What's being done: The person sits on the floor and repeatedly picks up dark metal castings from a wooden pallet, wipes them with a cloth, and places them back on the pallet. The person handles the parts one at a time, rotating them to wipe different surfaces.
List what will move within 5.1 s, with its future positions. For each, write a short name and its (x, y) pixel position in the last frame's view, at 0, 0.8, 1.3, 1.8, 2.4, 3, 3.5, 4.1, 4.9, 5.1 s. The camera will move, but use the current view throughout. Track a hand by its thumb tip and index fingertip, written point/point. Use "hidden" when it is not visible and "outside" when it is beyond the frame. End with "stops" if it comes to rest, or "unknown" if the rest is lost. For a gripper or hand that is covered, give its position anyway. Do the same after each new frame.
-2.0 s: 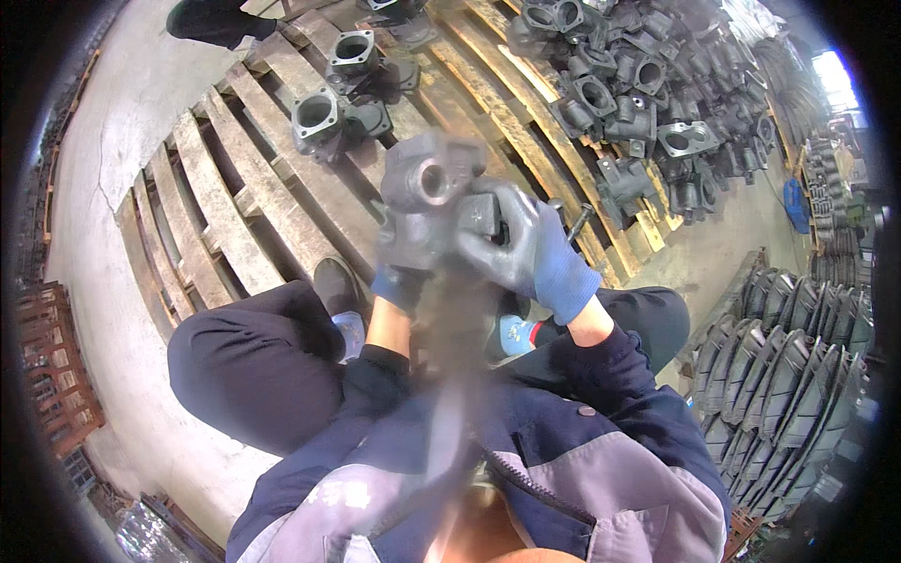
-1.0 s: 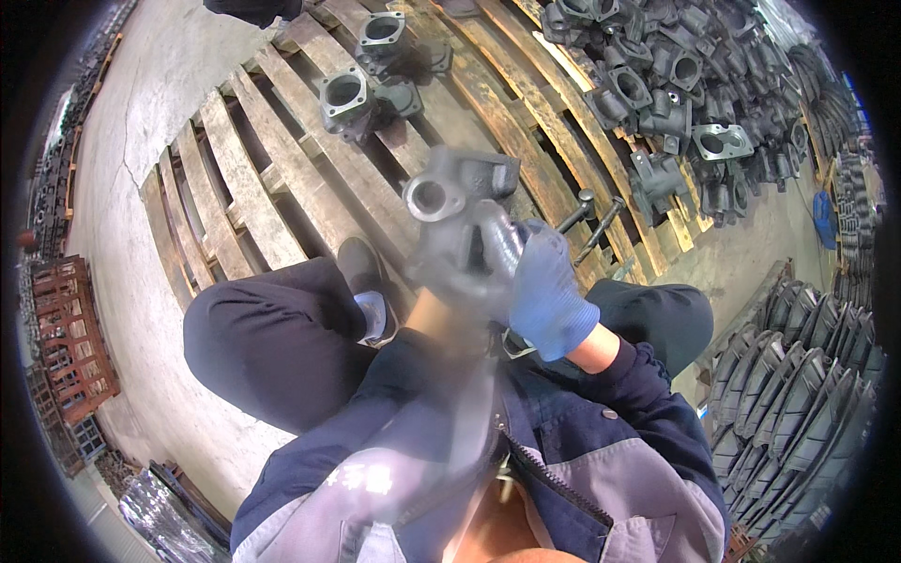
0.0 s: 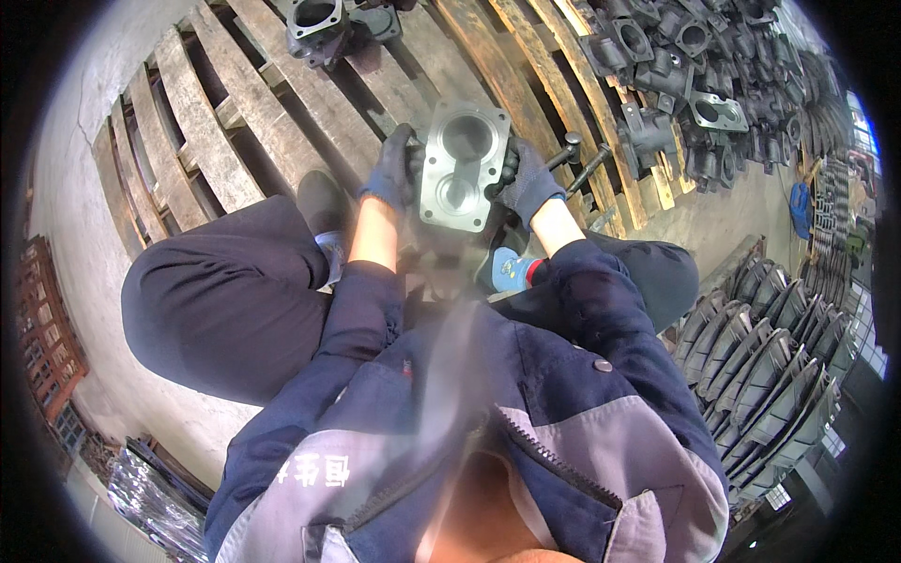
dark metal flanged casting: (462, 165) (432, 152) (426, 157) (433, 150) (435, 152) (447, 149) (441, 147) stops
small steel hammer: (565, 153) (565, 153) (565, 153) (566, 154) (553, 98) (454, 151) (451, 160) (436, 153) (488, 98) (490, 67)
left hand: (403, 125)/(416, 141) (401, 137)/(390, 133) (392, 149)/(392, 152) (393, 132)/(395, 135) (383, 131)/(396, 136) (403, 137)/(406, 141) (393, 129)/(412, 137) stops
right hand: (499, 144)/(511, 159) (465, 134)/(477, 133) (456, 157)/(456, 153) (527, 162)/(540, 177) (545, 133)/(523, 145) (483, 173)/(467, 194) (477, 175)/(462, 196) (471, 166)/(456, 197) (487, 130)/(476, 136) (489, 44)/(477, 65)

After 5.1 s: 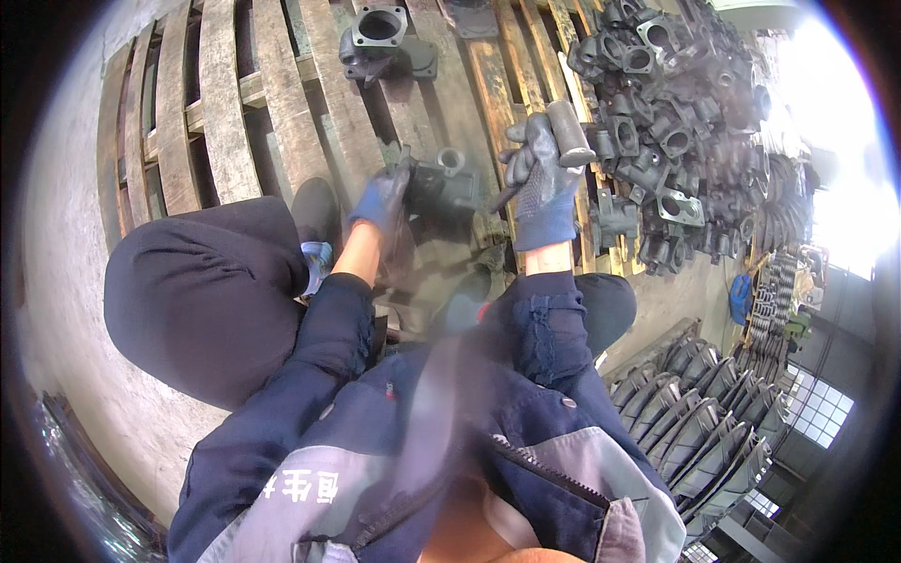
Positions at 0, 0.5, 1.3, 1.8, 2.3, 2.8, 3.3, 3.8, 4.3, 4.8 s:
dark metal flanged casting: (439, 190) (434, 189) (433, 186) (472, 26) (458, 23) stops
small steel hammer: (552, 148) (549, 156) (507, 229) stops
dark metal flanged casting: (617, 222) (617, 222) (617, 222) (617, 222) (617, 222) (598, 218) (591, 224) (590, 226) (517, 171) (435, 162)
left hand: (407, 160)/(413, 169) (396, 161)/(406, 176) (406, 156)/(411, 167) (411, 140)/(405, 141) (428, 156)/(428, 157) (439, 179)/(436, 176) (430, 192)/(428, 185) (422, 193)/(419, 187) (417, 191)/(416, 192) (389, 181)/(385, 172)
right hand: (538, 122)/(519, 135) (524, 145)/(526, 140) (471, 185)/(467, 183) (456, 30)/(465, 28) (526, 89)/(528, 87) (620, 202)/(620, 211) (623, 203)/(622, 212) (621, 214)/(623, 221) (548, 167)/(546, 164) (481, 153)/(463, 150)

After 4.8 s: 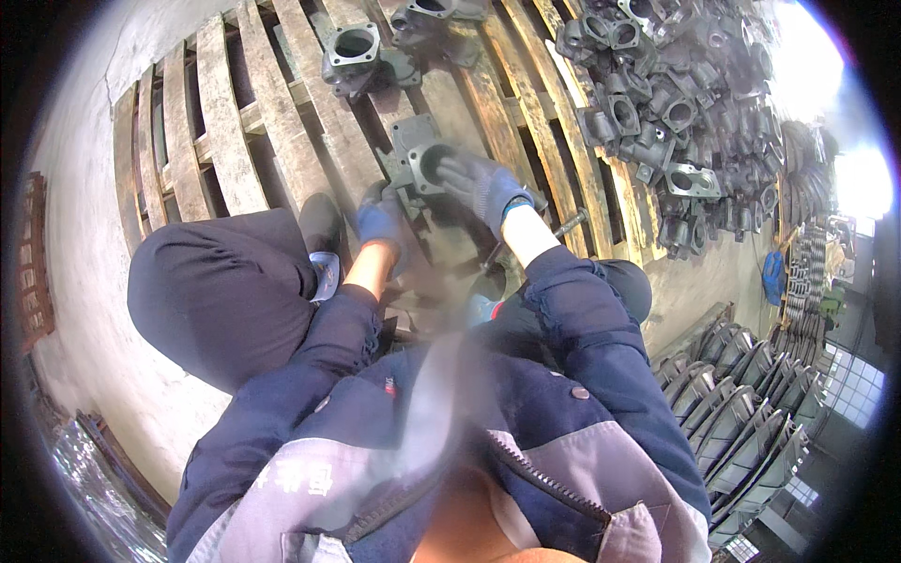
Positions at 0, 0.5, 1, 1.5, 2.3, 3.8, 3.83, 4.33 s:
dark metal flanged casting: (431, 166) (429, 169) (439, 180) (439, 192) (518, 126) (515, 165) stops
left hand: (389, 189)/(386, 181) (393, 183)/(394, 182) (397, 166)/(383, 171) (390, 179)/(382, 187) (441, 98)/(448, 111) (453, 140)/(451, 162) (454, 140)/(450, 162) (450, 142)/(453, 146)
right hand: (470, 151)/(455, 150) (453, 182)/(462, 176) (488, 210)/(488, 206) (476, 202)/(476, 206) (566, 142)/(567, 139) (581, 169)/(569, 161) (581, 170)/(570, 161) (584, 155)/(565, 149)

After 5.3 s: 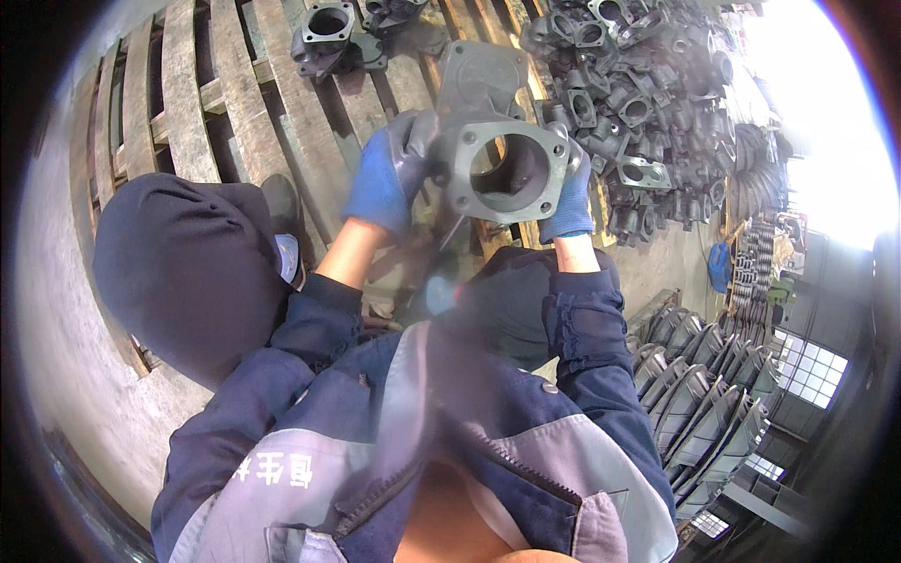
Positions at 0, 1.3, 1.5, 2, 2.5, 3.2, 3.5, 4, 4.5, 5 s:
dark metal flanged casting: (493, 141) (492, 129) (484, 130) (472, 126) (419, 135) (410, 162) (414, 159) (442, 146) (433, 182) (408, 190)
left hand: (434, 129)/(430, 120) (399, 97)/(445, 120) (386, 92)/(442, 115) (390, 98)/(420, 125) (359, 137)/(384, 130) (432, 174)/(432, 146) (439, 178)/(436, 145) (379, 120)/(417, 135) (370, 127)/(383, 151) (360, 146)/(364, 163)
right hand: (563, 131)/(542, 133) (582, 118)/(548, 123) (576, 117)/(543, 130) (542, 130)/(525, 137) (463, 171)/(482, 128) (425, 227)/(435, 177) (422, 231)/(437, 180) (490, 153)/(490, 156) (487, 165)/(489, 182) (445, 186)/(450, 186)

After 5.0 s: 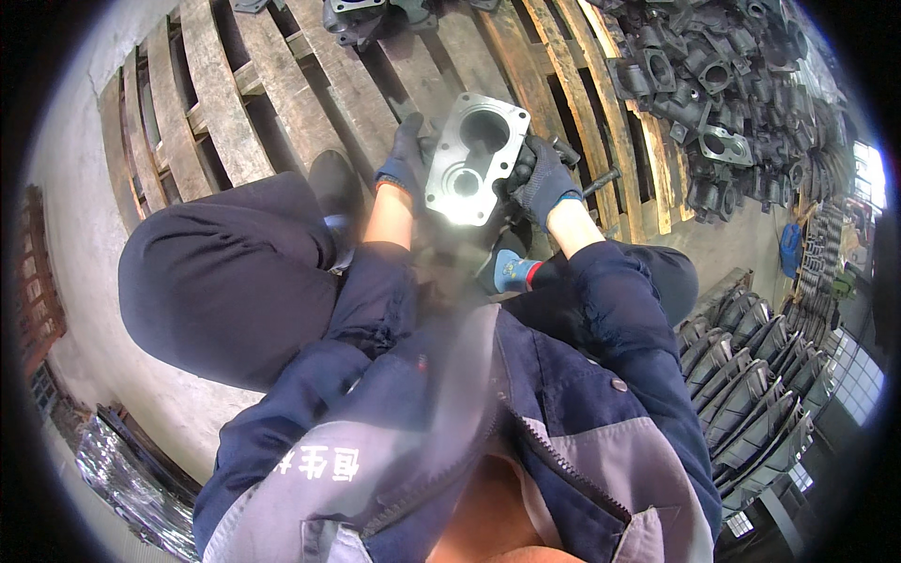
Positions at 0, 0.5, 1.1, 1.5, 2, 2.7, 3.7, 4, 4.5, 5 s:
small steel hammer: (562, 155) (562, 155) (562, 155) (551, 165) (560, 126) (516, 133) (531, 132) (530, 131) (542, 134) (519, 129)
dark metal flanged casting: (474, 159) (461, 166) (454, 155) (470, 141) (485, 132) (479, 144) (464, 149) stops
left hand: (418, 113)/(423, 131) (433, 190)/(420, 188) (460, 154)/(437, 139) (440, 127)/(437, 132) (447, 115)/(448, 122) (452, 126)/(448, 125) (437, 127)/(433, 126) (434, 134)/(432, 134) (409, 139)/(418, 136) (418, 130)/(425, 131)
right hand: (515, 154)/(521, 154) (478, 177)/(495, 152) (529, 156)/(532, 158) (530, 182)/(532, 186) (556, 155)/(530, 169) (518, 160)/(507, 167) (542, 168)/(522, 175) (516, 150)/(502, 156) (521, 155)/(508, 158) (490, 161)/(501, 157)

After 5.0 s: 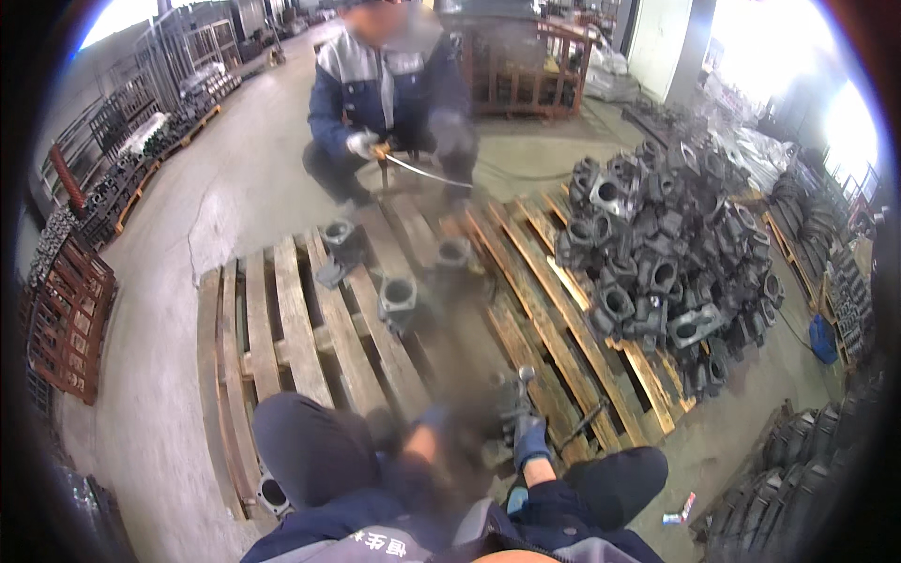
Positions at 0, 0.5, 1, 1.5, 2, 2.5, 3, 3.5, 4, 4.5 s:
small steel hammer: (524, 390) (503, 396) (507, 391) (508, 396) (568, 337) (469, 347) (475, 341) (487, 331) (481, 337) (474, 342)
left hand: (445, 398)/(452, 399) (461, 390)/(465, 393) (463, 388)/(467, 391) (459, 389)/(463, 391) (439, 392)/(449, 396) (447, 400)/(453, 398) (457, 402)/(462, 399) stops
right hand: (505, 419)/(515, 415) (506, 400)/(498, 417) (504, 413)/(501, 422) (499, 422)/(502, 420) (549, 328)/(536, 322) (461, 350)/(448, 342) (459, 343)/(450, 346) (455, 339)/(457, 338) (454, 336)/(456, 337) (454, 339)/(450, 344)

